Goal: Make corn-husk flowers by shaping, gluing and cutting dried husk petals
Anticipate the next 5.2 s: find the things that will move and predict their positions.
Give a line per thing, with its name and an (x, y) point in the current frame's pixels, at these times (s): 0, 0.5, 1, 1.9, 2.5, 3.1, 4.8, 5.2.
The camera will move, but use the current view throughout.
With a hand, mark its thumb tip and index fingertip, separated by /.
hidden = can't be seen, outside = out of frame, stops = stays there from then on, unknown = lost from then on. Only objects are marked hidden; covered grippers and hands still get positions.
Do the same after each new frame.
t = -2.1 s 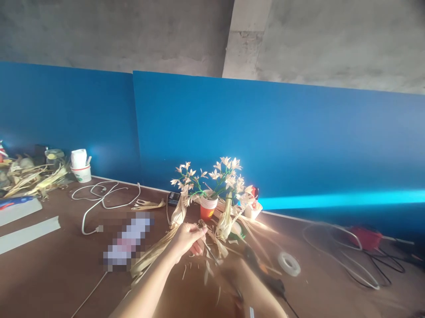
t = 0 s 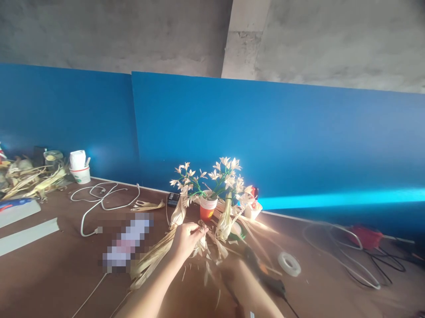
left hand: (208, 227)/(196, 242) (208, 225)/(203, 237) (207, 226)/(204, 239) (206, 226)/(203, 238) (205, 236)/(204, 236) (209, 231)/(200, 236) (208, 225)/(203, 230) (208, 225)/(204, 230)

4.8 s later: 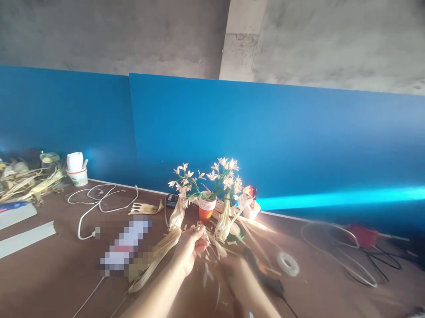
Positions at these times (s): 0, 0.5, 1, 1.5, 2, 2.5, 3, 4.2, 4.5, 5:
black-handled scissors: (216, 256) (216, 255) (217, 255) (224, 253) (232, 250) (228, 251) (222, 254) (230, 247) (232, 247) (228, 247)
small dried corn-husk petal piece: (203, 230) (203, 230) (203, 230) (201, 229) (214, 241) (213, 243) (201, 230) (214, 240) (216, 246) (221, 245)
left hand: (207, 226)/(202, 231) (206, 227)/(202, 232) (205, 228)/(204, 233) (204, 223)/(201, 233) (217, 239)/(216, 249) (218, 242)/(214, 252) (206, 225)/(199, 238) (216, 237)/(211, 246) (213, 240)/(216, 248) (220, 252)/(217, 244)

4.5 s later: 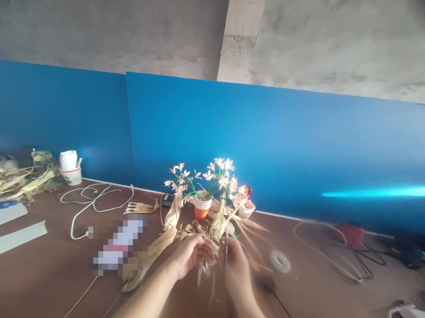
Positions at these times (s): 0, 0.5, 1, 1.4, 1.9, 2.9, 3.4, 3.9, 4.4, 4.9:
black-handled scissors: (226, 246) (222, 246) (224, 246) (230, 246) (233, 245) (218, 247) (213, 253) stops
small dried corn-husk petal piece: (211, 245) (215, 243) (215, 245) (211, 240) (212, 233) (203, 228) (204, 231) stops
left hand: (208, 239)/(211, 247) (215, 250)/(211, 243) (213, 260)/(213, 247) (210, 242)/(208, 231) (216, 240)/(211, 229) (206, 228)/(205, 232) (204, 225)/(203, 232) stops
right hand: (220, 252)/(220, 241) (221, 259)/(216, 243) (214, 252)/(215, 246) (218, 248)/(218, 244) (220, 245)/(221, 241) (207, 253)/(207, 253) (206, 260)/(201, 260) (206, 257)/(202, 260) (205, 258)/(203, 261) (204, 254)/(205, 264)

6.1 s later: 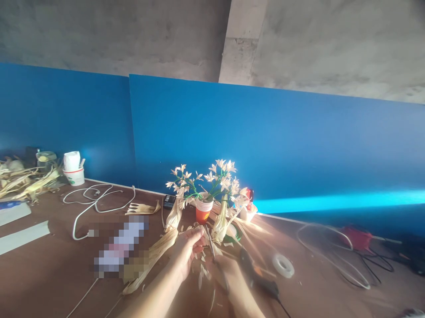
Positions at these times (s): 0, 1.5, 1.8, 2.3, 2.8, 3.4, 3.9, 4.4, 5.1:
black-handled scissors: (214, 254) (213, 257) (212, 257) (211, 258) (209, 260) (208, 261) (209, 260) (210, 259) (212, 257)
small dried corn-husk petal piece: (205, 231) (201, 230) (201, 230) (200, 230) (197, 226) (198, 226) (198, 227) stops
left hand: (205, 229)/(204, 232) (204, 232)/(205, 230) (204, 232)/(206, 233) (203, 233)/(204, 236) (199, 225)/(198, 225) stops
right hand: (204, 255)/(212, 276) (203, 268)/(209, 282) (202, 269)/(211, 284) (204, 271)/(210, 282) (206, 271)/(209, 280) (204, 263)/(210, 284) (204, 265)/(209, 285) (204, 266)/(217, 283) (205, 259)/(216, 281)

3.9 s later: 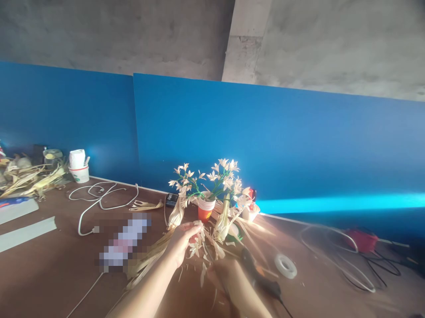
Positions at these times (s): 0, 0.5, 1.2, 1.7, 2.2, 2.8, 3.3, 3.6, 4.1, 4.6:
black-handled scissors: (211, 259) (212, 258) (214, 256) (214, 255) (214, 255) (213, 256) (233, 247) (233, 248) (226, 252) (229, 250)
small dried corn-husk petal piece: (200, 226) (201, 226) (203, 228) (204, 228) (204, 229) (203, 229) (213, 238) (215, 242) (200, 227) (200, 228)
left hand: (203, 226)/(201, 226) (203, 225)/(201, 225) (204, 226)/(202, 225) (204, 226)/(201, 225) (203, 227)/(202, 225) (201, 225)/(198, 223) (217, 238)/(215, 240) (219, 242)/(216, 244) (206, 228)/(204, 232) (205, 233)/(204, 235)
right hand: (206, 264)/(211, 283) (206, 264)/(219, 282) (207, 257)/(218, 279) (207, 263)/(212, 277) (205, 262)/(215, 280) (204, 265)/(211, 279) (218, 250)/(221, 243) (217, 253)/(222, 245) (219, 263)/(217, 253) (221, 253)/(223, 249)

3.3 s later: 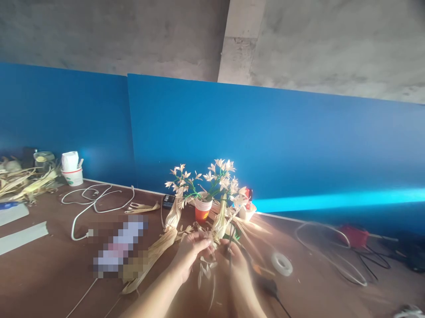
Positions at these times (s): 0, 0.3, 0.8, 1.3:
black-handled scissors: (230, 246) (230, 247) (223, 252) (226, 250)
small dried corn-husk petal piece: (210, 238) (212, 243) (197, 227) (197, 229)
left hand: (214, 238)/(212, 240) (215, 243)/(213, 244) (203, 229)/(201, 233) (202, 233)/(201, 236)
right hand: (215, 250)/(218, 243) (214, 253)/(219, 245) (217, 263)/(215, 253) (218, 253)/(220, 248)

